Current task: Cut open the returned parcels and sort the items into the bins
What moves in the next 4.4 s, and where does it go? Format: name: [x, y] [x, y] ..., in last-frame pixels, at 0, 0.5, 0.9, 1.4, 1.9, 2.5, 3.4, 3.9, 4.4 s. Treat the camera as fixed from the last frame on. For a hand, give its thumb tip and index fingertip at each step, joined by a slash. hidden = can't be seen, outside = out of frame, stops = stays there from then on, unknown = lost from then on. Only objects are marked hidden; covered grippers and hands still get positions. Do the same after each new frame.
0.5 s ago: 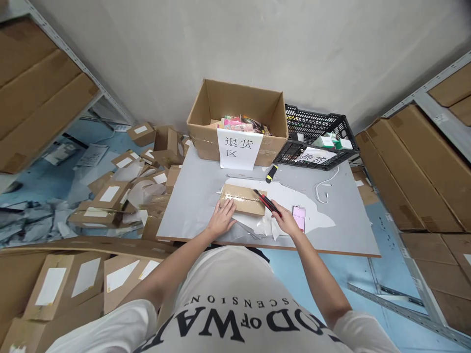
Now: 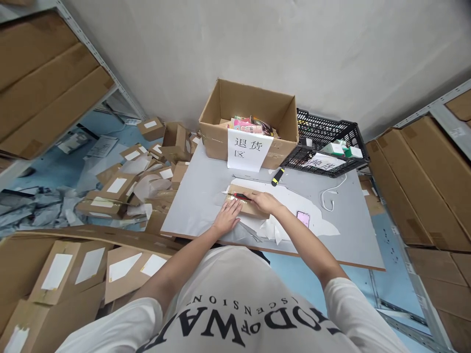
red and black utility knife: [243, 197] [242, 196] [273, 202] [291, 209] [291, 205] [279, 208] [273, 183] [256, 176] [279, 182]
left hand: [239, 219]/[243, 206] [238, 219]/[243, 205] [239, 218]/[242, 205] [240, 219]/[242, 205] [239, 220]/[243, 205] [233, 201]/[232, 193] [214, 204]/[232, 208] [214, 214]/[235, 218] [221, 190]/[230, 197]
right hand: [250, 201]/[243, 193] [250, 199]/[240, 193] [283, 205]/[269, 201] [308, 214]/[290, 209] [296, 217]/[295, 205] [276, 214]/[278, 207] [274, 185]/[271, 185] [259, 178]/[256, 179] [275, 190]/[274, 187]

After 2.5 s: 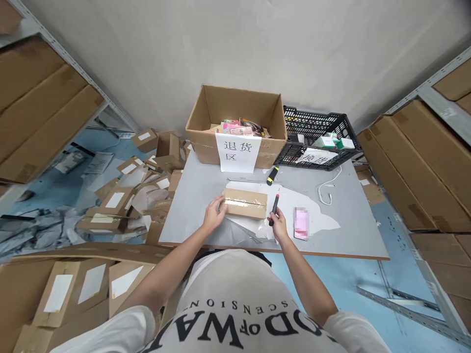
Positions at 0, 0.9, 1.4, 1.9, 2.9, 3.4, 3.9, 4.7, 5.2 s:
red and black utility knife: [274, 207] [266, 182] [249, 177] [272, 181] [260, 196] [234, 179] [232, 180] [277, 204] [272, 211]
left hand: [226, 205]/[225, 197] [208, 209]/[227, 212] [208, 219]/[231, 221] [214, 195]/[225, 201] [222, 195]/[236, 199] [221, 210]/[239, 207] [222, 210]/[238, 208] [236, 215]/[236, 187] [236, 215]/[238, 189]
right hand: [272, 213]/[274, 206] [267, 184]/[264, 185] [252, 178]/[249, 180] [268, 189]/[267, 186] [256, 198]/[255, 197] [236, 187]/[237, 186] [236, 188]/[235, 187] [277, 210]/[279, 199] [273, 216]/[274, 207]

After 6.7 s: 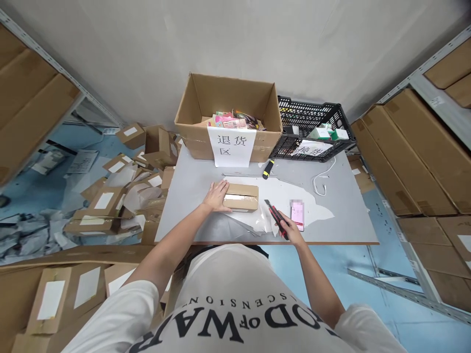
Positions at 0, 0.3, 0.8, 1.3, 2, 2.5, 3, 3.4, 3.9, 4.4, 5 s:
small cardboard parcel box: [240, 197] [239, 196] [236, 197] [235, 198] [235, 197] [233, 194] [231, 193] [234, 192] stops
red and black utility knife: [277, 219] [279, 206] [269, 203] [267, 201] [259, 209] stops
left hand: [234, 212]/[233, 186] [233, 210]/[230, 189] [227, 214]/[229, 198] [227, 218]/[230, 201] [227, 223]/[230, 202] [227, 223]/[229, 202] [219, 210]/[218, 185] [213, 208]/[217, 187] [209, 206]/[217, 188] [227, 202]/[230, 198] [223, 207]/[215, 185]
right hand: [280, 220]/[278, 210] [279, 214]/[281, 202] [266, 211]/[271, 203] [268, 203]/[274, 194] [239, 184]/[238, 183] [238, 175]/[242, 178] [240, 192]/[237, 179] [243, 207]/[236, 205] [240, 223]/[231, 217] [246, 204]/[241, 201] [250, 211]/[257, 189]

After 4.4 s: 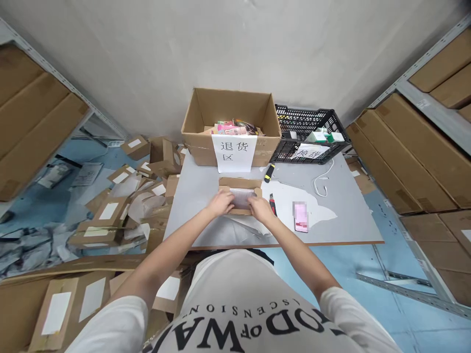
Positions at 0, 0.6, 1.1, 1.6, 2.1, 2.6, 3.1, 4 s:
small cardboard parcel box: [240, 196] [240, 199] [240, 201] [238, 200] [237, 201] [238, 202] [236, 197] [222, 191]
magenta children's book: hidden hidden hidden hidden hidden [233, 201] [228, 197] [245, 179]
white foam wrapping sheet: [241, 197] [241, 197] [241, 197] [234, 197] [230, 199] [232, 200] [227, 196] [243, 180]
left hand: [232, 206]/[234, 201] [228, 210]/[221, 189] [228, 222]/[216, 192] [222, 206]/[215, 194] [220, 205]/[215, 195] [218, 203]/[214, 194] [215, 199]/[211, 189] [211, 194]/[207, 188]
right hand: [251, 207]/[246, 204] [255, 213]/[260, 192] [253, 222]/[264, 194] [249, 199]/[244, 195] [244, 197]/[240, 195] [245, 201]/[241, 197] [243, 196]/[239, 196] [256, 183]/[256, 178]

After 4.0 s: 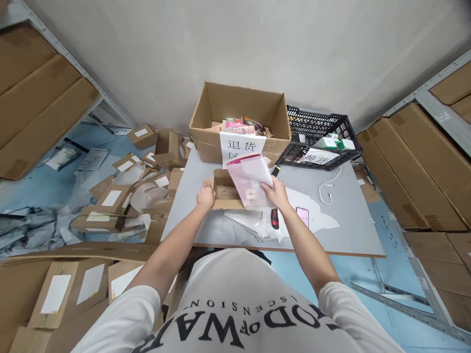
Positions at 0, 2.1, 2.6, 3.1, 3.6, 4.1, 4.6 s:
magenta children's book: [250, 180] [251, 196] [250, 201] [256, 202] [270, 199] [268, 200] [263, 202]
white foam wrapping sheet: [250, 183] [241, 211] [236, 211] [257, 202] [245, 198] [191, 171] [182, 207]
right hand: [262, 186]/[262, 180] [249, 223]/[242, 204] [261, 215]/[271, 198] [270, 207]/[268, 201] [281, 205]/[280, 199] [282, 206]/[280, 200] [278, 208]/[275, 202]

